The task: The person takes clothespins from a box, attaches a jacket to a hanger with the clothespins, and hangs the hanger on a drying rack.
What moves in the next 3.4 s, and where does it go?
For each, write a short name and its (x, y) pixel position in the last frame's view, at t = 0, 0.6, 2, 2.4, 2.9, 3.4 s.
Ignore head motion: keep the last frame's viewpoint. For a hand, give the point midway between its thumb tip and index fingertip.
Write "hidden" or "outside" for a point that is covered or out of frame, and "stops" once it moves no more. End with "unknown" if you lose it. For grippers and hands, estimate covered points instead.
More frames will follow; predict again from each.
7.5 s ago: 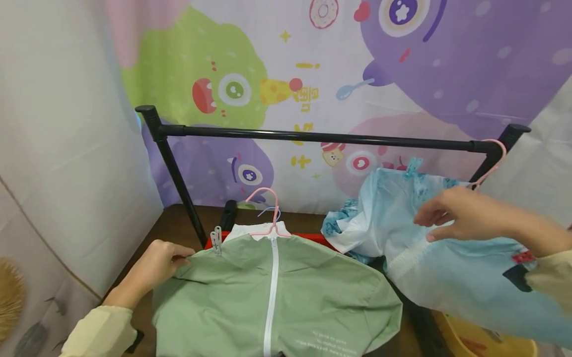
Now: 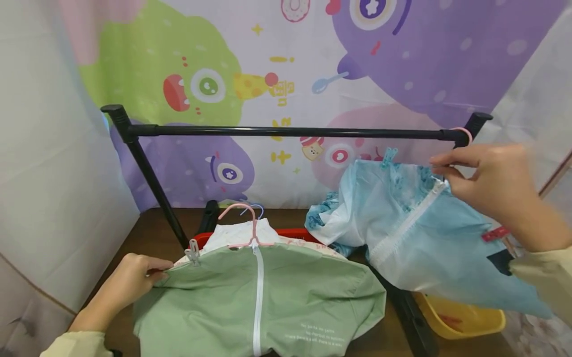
grey clothespin: (437, 174) (369, 192) (322, 249) stops
right hand: (427, 164) (358, 191) (321, 239) (319, 242) (317, 239) (319, 244)

